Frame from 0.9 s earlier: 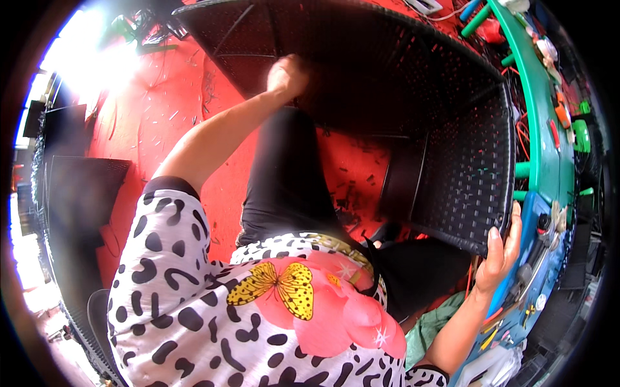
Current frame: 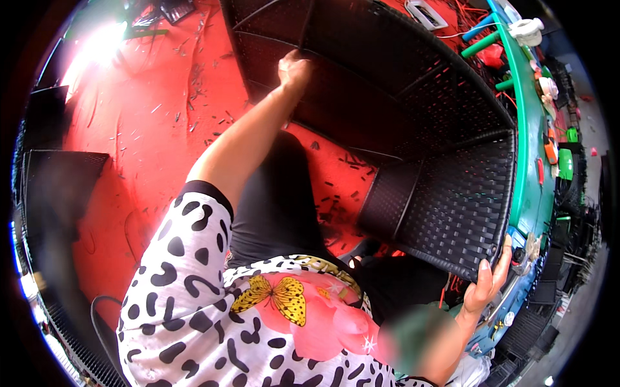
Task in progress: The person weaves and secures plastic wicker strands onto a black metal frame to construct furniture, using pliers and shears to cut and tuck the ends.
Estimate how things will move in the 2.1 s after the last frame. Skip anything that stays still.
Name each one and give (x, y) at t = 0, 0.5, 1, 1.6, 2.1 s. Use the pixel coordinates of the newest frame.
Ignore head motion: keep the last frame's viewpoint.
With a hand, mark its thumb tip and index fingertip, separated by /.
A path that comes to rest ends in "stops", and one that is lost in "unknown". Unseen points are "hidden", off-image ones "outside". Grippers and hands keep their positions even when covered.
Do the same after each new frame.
black woven wicker furniture frame: (397, 100) (394, 102) (408, 120) (399, 128) (405, 131)
left hand: (312, 61)/(312, 55) (383, 118)/(373, 107) (416, 201)/(426, 180) (421, 240)/(427, 227) (412, 244)/(416, 232)
right hand: (487, 262)/(505, 232) (476, 266)/(496, 237) (510, 218)/(510, 193) (519, 218)/(514, 191) (520, 237)/(503, 206)

